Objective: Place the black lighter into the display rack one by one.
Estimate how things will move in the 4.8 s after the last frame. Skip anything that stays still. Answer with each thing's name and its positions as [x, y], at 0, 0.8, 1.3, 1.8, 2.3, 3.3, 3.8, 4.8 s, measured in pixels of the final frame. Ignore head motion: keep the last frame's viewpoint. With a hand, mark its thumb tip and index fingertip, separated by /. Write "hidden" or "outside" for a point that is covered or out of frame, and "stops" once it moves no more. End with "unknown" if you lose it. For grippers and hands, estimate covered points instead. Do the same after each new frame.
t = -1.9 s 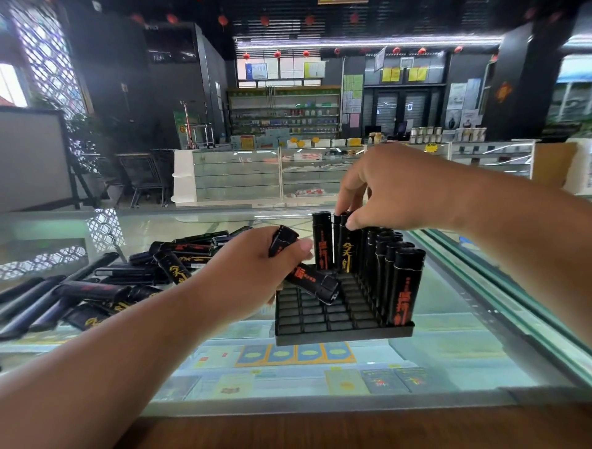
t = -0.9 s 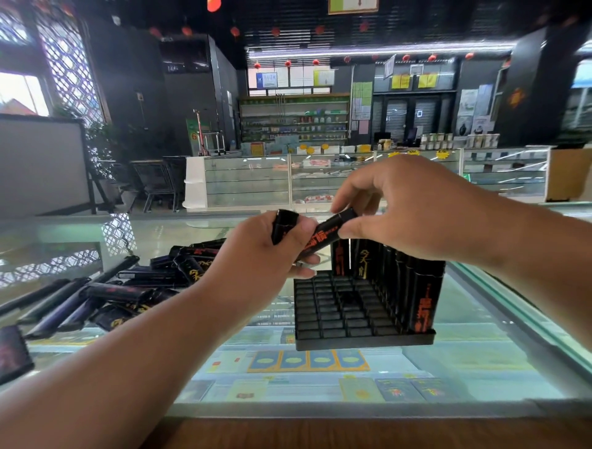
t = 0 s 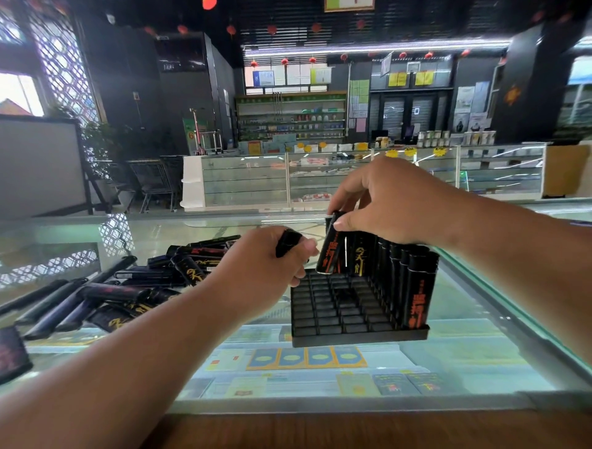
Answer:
black lighter with red lettering: [331, 244] [337, 251] [338, 256] hidden hidden hidden hidden hidden
black lighter with red lettering: [287, 244] [287, 242] [293, 242] [306, 247] [325, 234] [343, 249] [343, 258] hidden
left hand: [312, 237]/[315, 255] [314, 234]/[316, 256] [330, 238]/[325, 264] [343, 257]/[330, 275] [338, 251]/[340, 265] [323, 271]/[325, 256] [325, 290]/[325, 271] [259, 260]/[263, 228]
right hand: [330, 225]/[325, 218] [330, 225]/[316, 221] [313, 222]/[306, 219] [306, 233]/[310, 234] [336, 200]/[328, 201] [339, 226]/[340, 220] [332, 234]/[333, 227] [275, 248]/[281, 226]

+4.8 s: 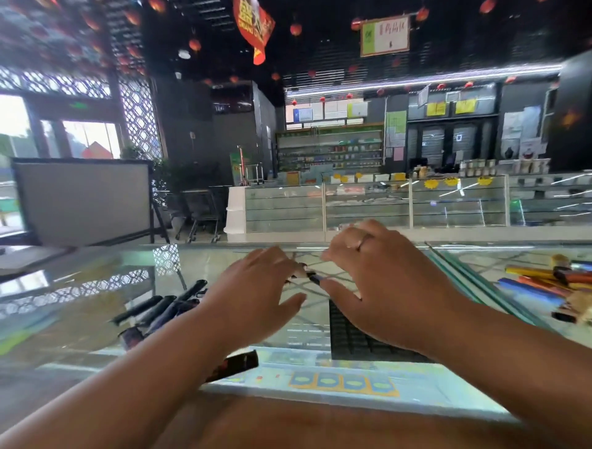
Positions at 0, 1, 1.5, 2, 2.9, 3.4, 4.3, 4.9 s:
black lighter with red lettering: [214, 308] [214, 308] [224, 344] [235, 326] [360, 251] [368, 261] [375, 298] [376, 296]
black lighter with gold lettering: hidden hidden hidden hidden hidden [341, 279] [345, 281] [351, 270]
black lighter with gold lettering: hidden hidden hidden hidden hidden hidden [348, 287] [356, 276]
left hand: [309, 290]/[312, 266] [241, 359]/[236, 313] [236, 357]/[222, 328] [250, 338]/[222, 324] [371, 262]/[352, 267] [363, 280]/[345, 288] [363, 290]/[340, 294] [368, 274]/[350, 280]
right hand: [323, 283]/[326, 266] [280, 352]/[274, 304] [282, 354]/[276, 309] [285, 349]/[278, 307] [366, 241]/[358, 227] [375, 245]/[375, 241] [368, 281]/[370, 272] [349, 266]/[361, 271]

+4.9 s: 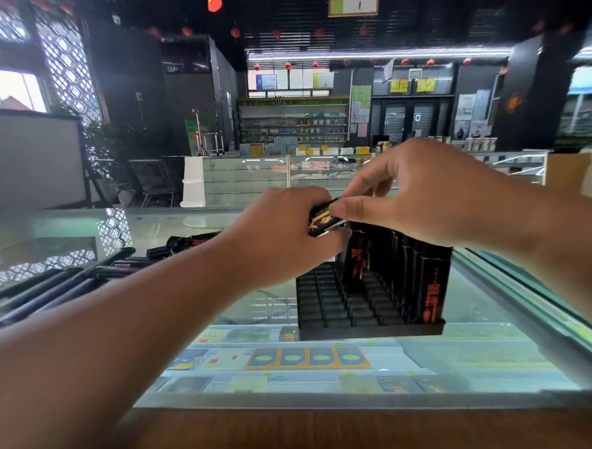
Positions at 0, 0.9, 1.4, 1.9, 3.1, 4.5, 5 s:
black lighter with gold lettering: [325, 218] [354, 182] [385, 132] [383, 165] [372, 240] [375, 253] [375, 253]
black lighter with gold lettering: [330, 227] [295, 192] [303, 206] [312, 247] [312, 264] [317, 223] [328, 193]
left hand: [346, 225]/[323, 233] [346, 167]/[325, 206] [352, 199]/[340, 218] [359, 263]/[340, 265] [356, 287]/[338, 285] [330, 180]/[335, 179] [319, 175]/[315, 168]
right hand: [323, 207]/[338, 218] [346, 197]/[348, 184] [367, 136]/[355, 166] [365, 156]/[365, 134] [360, 214]/[364, 198] [343, 193]/[343, 206] [339, 209]/[344, 199]

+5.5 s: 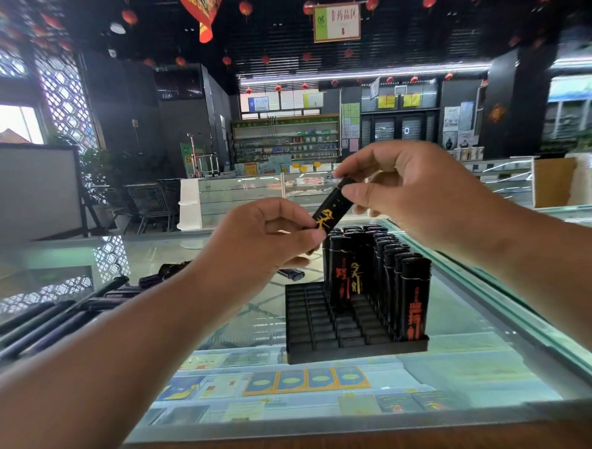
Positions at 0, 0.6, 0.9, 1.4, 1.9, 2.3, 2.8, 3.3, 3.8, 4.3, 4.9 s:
black lighter with gold lettering: [330, 213] [364, 225] [361, 241] [360, 270] stops
black lighter with gold lettering: hidden hidden hidden hidden hidden hidden hidden hidden hidden [212, 297] [236, 257]
left hand: [324, 239]/[317, 230] [342, 307]/[329, 298] [343, 316]/[334, 307] [343, 317]/[336, 307] [340, 309]/[332, 303] [301, 274]/[295, 272] [213, 302]/[215, 291] [197, 329]/[195, 273] [220, 313]/[217, 271] [229, 302]/[209, 278] [263, 206]/[244, 215]
right hand: [339, 188]/[333, 178] [356, 183]/[347, 186] [346, 209]/[341, 206] [345, 239]/[345, 233] [352, 219]/[347, 233] [321, 216]/[322, 214] [258, 307]/[270, 276] [236, 340]/[223, 298] [245, 333]/[231, 305] [252, 329]/[241, 308] [255, 305]/[248, 274]

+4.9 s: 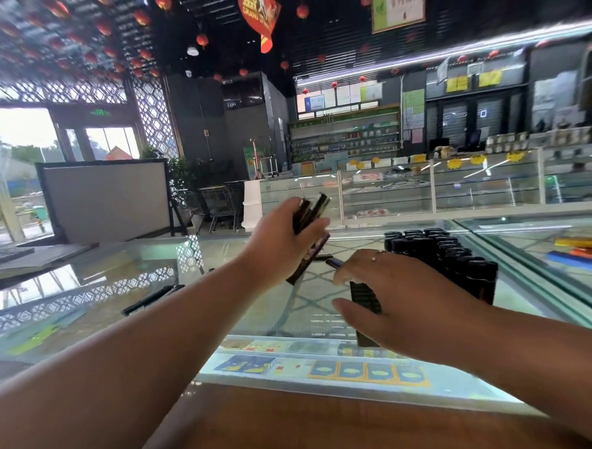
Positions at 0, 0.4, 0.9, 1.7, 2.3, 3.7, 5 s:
black lighter with gold lettering: [308, 258] [331, 238] [332, 244] [348, 212] [395, 202] [425, 279] [425, 281]
black lighter with gold lettering: [316, 211] [315, 191] [313, 197] [308, 196] [350, 219] [388, 276] [393, 237]
black lighter with gold lettering: [301, 215] [301, 204] [301, 207] [295, 205] [329, 224] [363, 268] [340, 242]
left hand: [330, 216]/[314, 223] [331, 188]/[332, 205] [334, 192]/[335, 208] [325, 198]/[331, 210] [362, 227]/[366, 229] [395, 283]/[387, 300] [374, 238]/[370, 260]
right hand: [328, 298]/[320, 273] [324, 282]/[334, 278] [316, 283]/[329, 299] [367, 218]/[357, 238] [416, 161]/[402, 181] [414, 248]/[418, 247] [397, 237]/[400, 224]

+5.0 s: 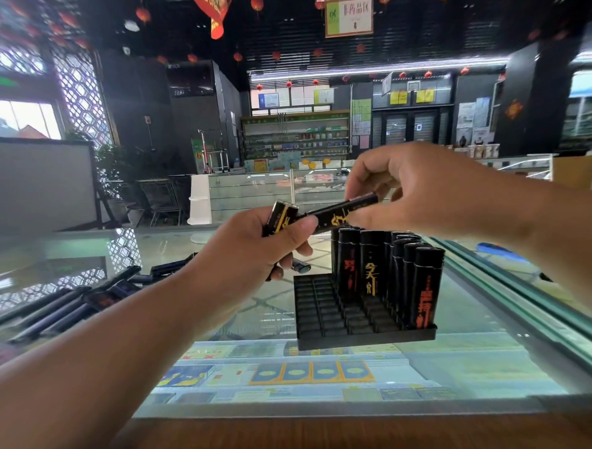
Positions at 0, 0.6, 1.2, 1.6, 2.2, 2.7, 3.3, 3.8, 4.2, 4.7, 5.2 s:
black lighter with gold lettering: [337, 215] [352, 212] [371, 255] [377, 268] [376, 274] [376, 274] [376, 274] hidden hidden hidden hidden
black lighter with gold lettering: [278, 226] [284, 226] [304, 252] [307, 257] [299, 243] [308, 236] [323, 242] [367, 261] [376, 272] [381, 280] [378, 285]
left hand: [317, 220]/[312, 247] [320, 224]/[324, 239] [342, 256]/[330, 281] [344, 261]/[340, 286] [337, 237]/[349, 254] [321, 226]/[327, 230] [336, 252]/[330, 239] [357, 304]/[353, 282] [358, 322]/[353, 298] [355, 322]/[353, 299] [330, 299]/[328, 284]
right hand: [342, 220]/[345, 206] [340, 220]/[325, 189] [347, 231]/[349, 218] [355, 246]/[354, 232] [348, 221]/[351, 229] [333, 243]/[338, 242] [337, 214]/[332, 218] [361, 232]/[353, 236] [362, 246]/[356, 246] [368, 254]/[362, 255] [330, 228]/[323, 215]

